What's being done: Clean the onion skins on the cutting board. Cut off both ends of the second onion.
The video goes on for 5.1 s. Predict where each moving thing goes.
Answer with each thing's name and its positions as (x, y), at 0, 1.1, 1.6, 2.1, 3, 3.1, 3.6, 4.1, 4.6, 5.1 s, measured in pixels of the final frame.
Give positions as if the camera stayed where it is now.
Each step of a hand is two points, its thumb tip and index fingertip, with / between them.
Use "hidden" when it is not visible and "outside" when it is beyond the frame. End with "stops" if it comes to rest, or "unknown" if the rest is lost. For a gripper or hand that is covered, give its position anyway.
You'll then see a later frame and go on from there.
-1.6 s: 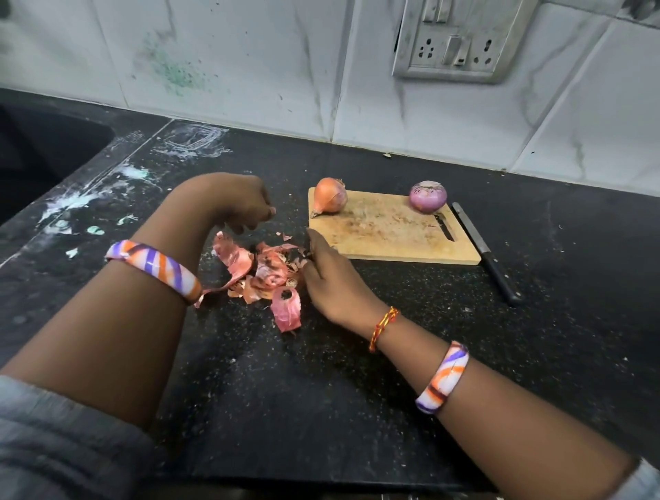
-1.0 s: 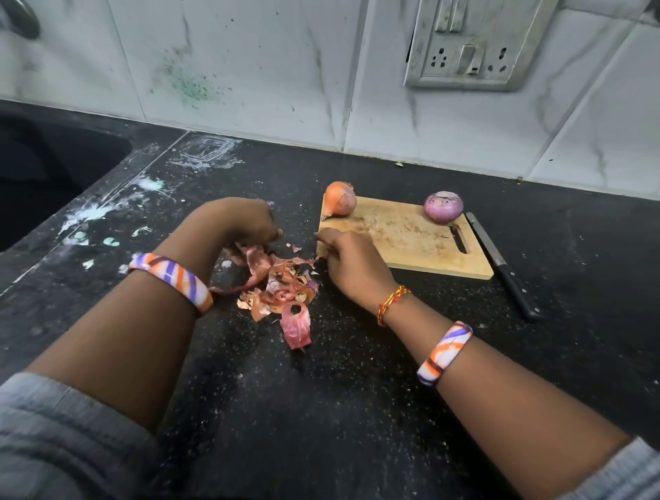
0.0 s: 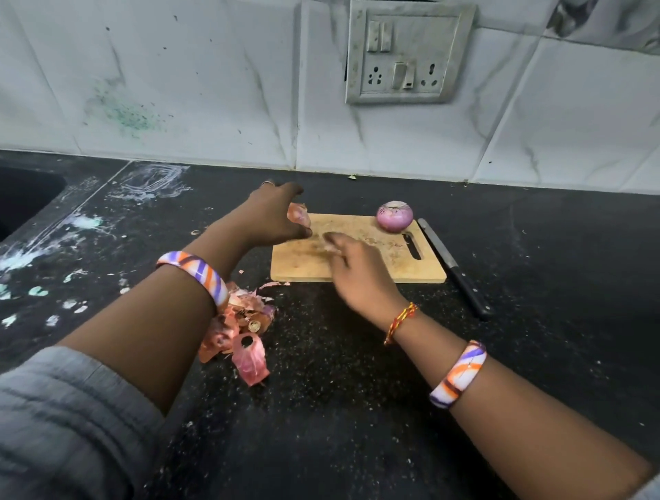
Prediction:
orange-skinned onion: (296, 216) (247, 194) (254, 203) (300, 204) (345, 223) stops
black-handled knife: (454, 268) (454, 268) (454, 268) (454, 268) (466, 251) (466, 247) (452, 267) (424, 267) (525, 250) (457, 222)
left hand: (310, 232)/(300, 186) (260, 177)/(247, 181) (269, 193)/(256, 190) (320, 203)/(306, 184) (405, 192)/(398, 175) (438, 199)/(418, 192) (382, 189)/(382, 190) (317, 250)/(324, 245) (417, 255)/(423, 222) (426, 258)/(427, 248)
right hand: (333, 253)/(323, 236) (273, 262)/(258, 262) (248, 265)/(250, 245) (294, 263)/(287, 244) (464, 253)/(460, 248) (463, 249)/(457, 237) (448, 272)/(436, 249) (407, 276)/(411, 249) (495, 240)/(489, 248) (446, 226)/(449, 216)

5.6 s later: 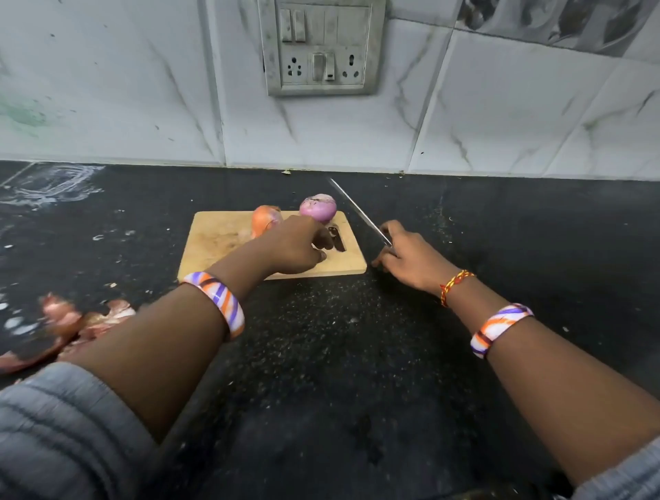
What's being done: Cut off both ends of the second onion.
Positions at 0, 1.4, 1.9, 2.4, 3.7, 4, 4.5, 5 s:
black-handled knife: (390, 244) (286, 283) (333, 218) (315, 228) (277, 203) (279, 214) (276, 216) (290, 210)
left hand: (324, 251)/(333, 242) (221, 216)/(235, 191) (268, 217)/(265, 202) (270, 206)/(267, 206) (267, 186)/(263, 206) (267, 186)/(262, 203) (254, 183)/(253, 200) (242, 185)/(245, 203)
right hand: (380, 255)/(376, 232) (285, 294)/(286, 284) (337, 224)/(323, 208) (314, 240)/(307, 234) (289, 231)/(283, 208) (290, 244)/(286, 216) (282, 249)/(284, 217) (298, 226)/(287, 185)

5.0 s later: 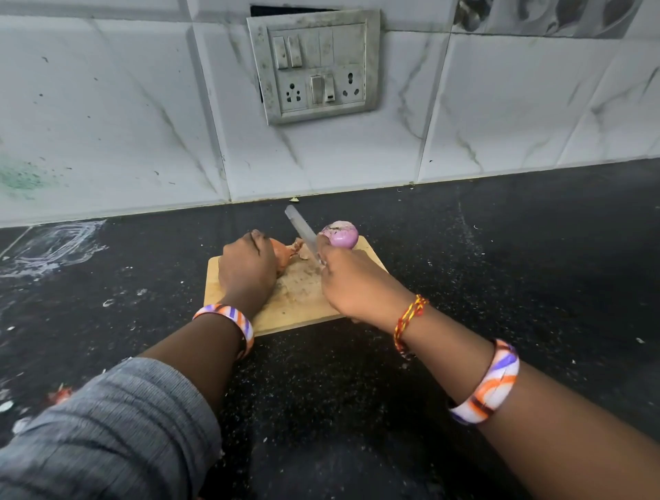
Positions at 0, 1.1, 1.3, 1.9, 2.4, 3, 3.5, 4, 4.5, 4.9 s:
orange-skinned onion: (277, 255) (277, 255) (278, 255) (278, 256) (274, 254) (254, 248) (259, 247) (238, 241) (242, 243) (205, 227)
black-handled knife: (319, 255) (299, 257) (296, 248) (288, 245) (290, 260) (297, 269) (287, 270) (282, 263) (273, 272) (292, 275)
left hand: (254, 226)/(258, 243) (254, 227)/(258, 244) (254, 226)/(257, 244) (256, 225)/(257, 241) (245, 227)/(251, 244) (222, 232)/(236, 246) (224, 230)/(239, 244) (201, 218)/(223, 237) (202, 227)/(223, 241) (172, 216)/(198, 234)
right hand: (326, 267)/(306, 221) (305, 266)/(292, 233) (310, 266)/(292, 230) (298, 284)/(294, 241) (307, 300)/(294, 250) (320, 309)/(300, 259) (297, 292)/(288, 256) (302, 304)/(287, 259) (290, 308)/(275, 262) (318, 313)/(288, 261)

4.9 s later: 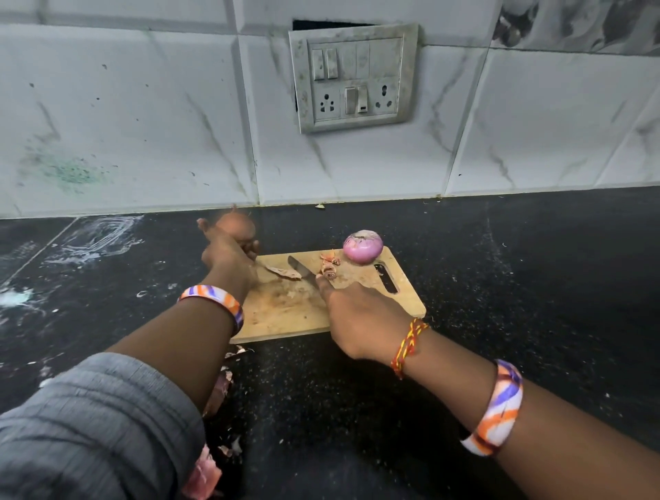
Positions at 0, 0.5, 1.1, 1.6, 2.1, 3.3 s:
orange-skinned onion: (235, 228) (283, 240) (283, 250) (299, 255) (289, 254) (302, 254)
black-handled knife: (316, 280) (349, 247) (346, 261) (345, 256) (341, 266) (321, 266)
left hand: (206, 216)/(228, 234) (280, 229)/(278, 226) (290, 265)/(281, 230) (293, 234)/(300, 231) (270, 232)/(274, 237) (288, 230)/(285, 242)
right hand: (339, 320)/(313, 267) (356, 251)/(342, 214) (349, 272)/(338, 243) (346, 265)/(338, 225) (346, 274)/(335, 237) (328, 273)/(319, 239)

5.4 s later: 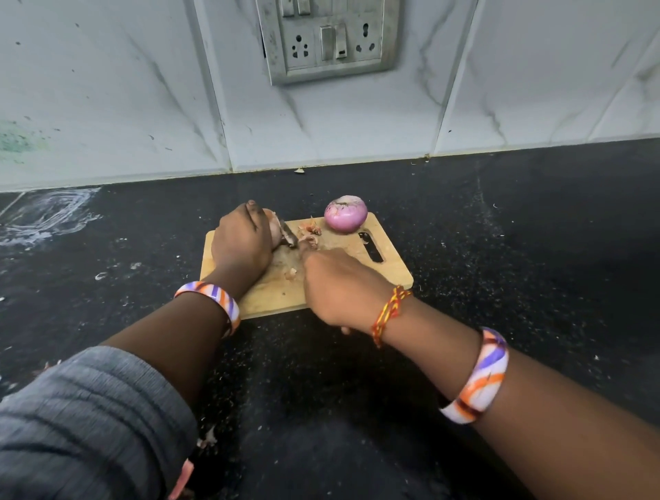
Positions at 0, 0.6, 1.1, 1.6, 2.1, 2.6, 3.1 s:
black-handled knife: (294, 242) (278, 214) (274, 211) (276, 213) (290, 208) (292, 237) (287, 230)
right hand: (315, 285)/(298, 242) (292, 253)/(281, 203) (283, 258)/(285, 216) (291, 256)/(293, 203) (299, 248)/(289, 196) (307, 251)/(294, 217) (302, 253)/(289, 215)

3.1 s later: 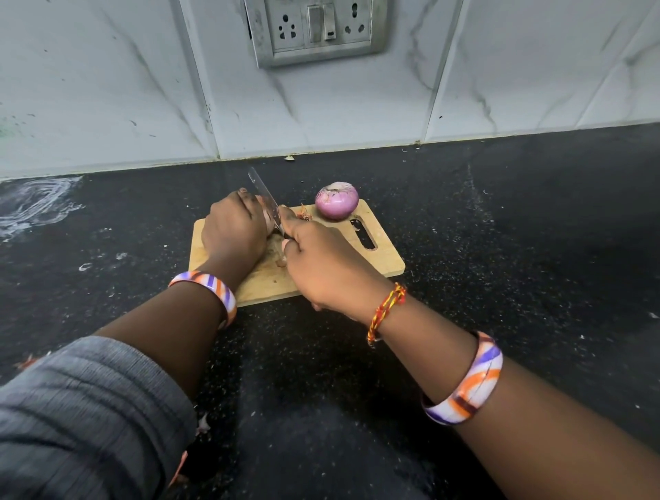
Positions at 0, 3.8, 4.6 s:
orange-skinned onion: (264, 216) (214, 198) (215, 185)
black-handled knife: (277, 216) (296, 243) (343, 236)
left hand: (239, 185)/(246, 207) (177, 171)/(209, 189) (233, 179)/(209, 180)
right hand: (293, 239)/(279, 201) (312, 260)/(312, 250) (363, 253)/(342, 211)

